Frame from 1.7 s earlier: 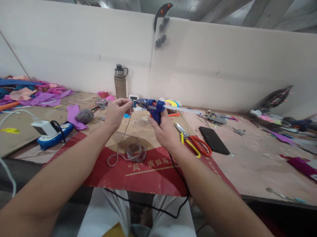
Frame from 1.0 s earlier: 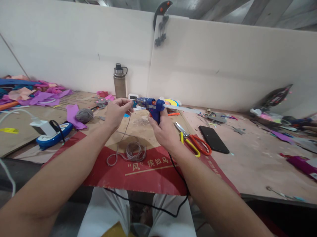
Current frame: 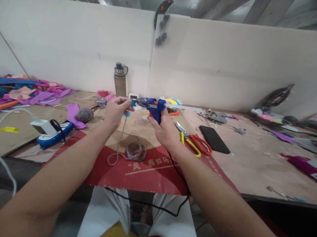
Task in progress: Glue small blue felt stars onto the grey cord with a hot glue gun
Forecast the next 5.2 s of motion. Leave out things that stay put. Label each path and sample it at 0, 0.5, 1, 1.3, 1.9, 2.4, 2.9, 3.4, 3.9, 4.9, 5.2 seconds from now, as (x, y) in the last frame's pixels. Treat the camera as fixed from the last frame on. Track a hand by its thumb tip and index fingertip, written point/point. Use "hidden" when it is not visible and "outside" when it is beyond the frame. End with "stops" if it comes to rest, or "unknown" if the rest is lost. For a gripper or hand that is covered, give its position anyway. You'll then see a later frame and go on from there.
blue hot glue gun: (154, 107) (154, 107) (153, 107) (154, 107) (153, 108) (153, 107) (158, 117) (166, 123) hidden hidden hidden
small blue felt star: (133, 103) (133, 104) (133, 104) (133, 103) (133, 104) (134, 104) (130, 104) (142, 110) (145, 111) stops
left hand: (133, 101)/(130, 102) (133, 101)/(131, 103) (133, 100)/(130, 103) (133, 100)/(130, 103) (133, 101)/(131, 103) (134, 101)/(131, 103) (129, 102)/(128, 103) (140, 110)/(140, 110) (145, 111)/(145, 111) stops
right hand: (151, 117)/(153, 100) (151, 117)/(152, 102) (151, 118)/(151, 103) (151, 117)/(152, 102) (151, 118)/(152, 101) (151, 117)/(151, 102) (157, 123)/(158, 123) (142, 114)/(149, 111) (150, 111)/(150, 112) stops

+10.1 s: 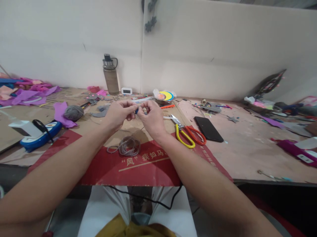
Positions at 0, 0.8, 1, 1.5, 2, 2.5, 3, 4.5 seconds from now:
small blue felt star: (137, 110) (115, 101) (110, 99) (112, 103) (109, 104) (119, 104) (134, 111) (139, 119)
right hand: (140, 108)/(140, 110) (141, 105)/(141, 110) (159, 92)/(156, 96) (126, 124)/(124, 127) (127, 125)/(126, 128) (136, 113)/(136, 117) (138, 110)/(137, 111) (142, 117)/(142, 119)

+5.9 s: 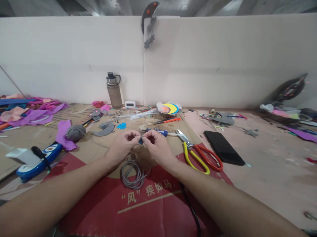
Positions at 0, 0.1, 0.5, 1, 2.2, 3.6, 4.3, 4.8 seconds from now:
blue hot glue gun: (161, 133) (161, 133) (161, 133) (161, 133) (161, 133) (158, 135) (164, 120) hidden
small blue felt star: (141, 140) (140, 139) (142, 140) (143, 139) (138, 133) (126, 119) stops
left hand: (140, 136)/(140, 139) (140, 136)/(139, 139) (141, 137)/(140, 140) (143, 136)/(142, 137) (138, 129)/(136, 131) (125, 118)/(123, 119) (125, 117)/(122, 117) (127, 119)/(123, 121)
right hand: (143, 137)/(144, 140) (143, 137)/(143, 140) (143, 138)/(145, 140) (145, 134)/(146, 138) (141, 143)/(140, 144) (158, 138)/(165, 136) (163, 130)/(165, 130) unknown

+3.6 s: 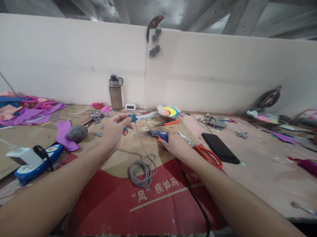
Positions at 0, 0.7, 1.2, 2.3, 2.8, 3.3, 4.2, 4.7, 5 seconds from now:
blue hot glue gun: (161, 136) (168, 122) hidden (158, 124) stops
left hand: (133, 118)/(130, 119) (133, 117)/(129, 117) (135, 119)/(131, 121) (137, 121)/(129, 120) (138, 122)/(132, 121) stops
right hand: (162, 139)/(168, 137) (168, 130)/(169, 131) unknown

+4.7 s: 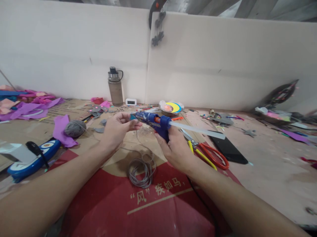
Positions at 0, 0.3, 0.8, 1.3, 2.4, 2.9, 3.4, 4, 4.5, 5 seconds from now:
blue hot glue gun: (158, 122) (158, 122) (158, 122) (159, 122) (165, 126) (175, 133) stops
small blue felt star: (133, 117) (132, 117) (132, 117) (132, 116) (139, 119) (138, 120) (142, 123) stops
left hand: (140, 120)/(132, 118) (139, 119)/(131, 118) (138, 118)/(132, 118) (137, 117)/(131, 117) (137, 119)/(135, 120) (138, 121)/(136, 119) (143, 122)/(139, 122) stops
right hand: (156, 133)/(155, 122) (156, 134)/(156, 122) (157, 133)/(156, 123) (157, 134)/(156, 123) (166, 130)/(170, 134) (137, 127)/(145, 120) (145, 122)/(145, 124) (147, 120)/(147, 125) stops

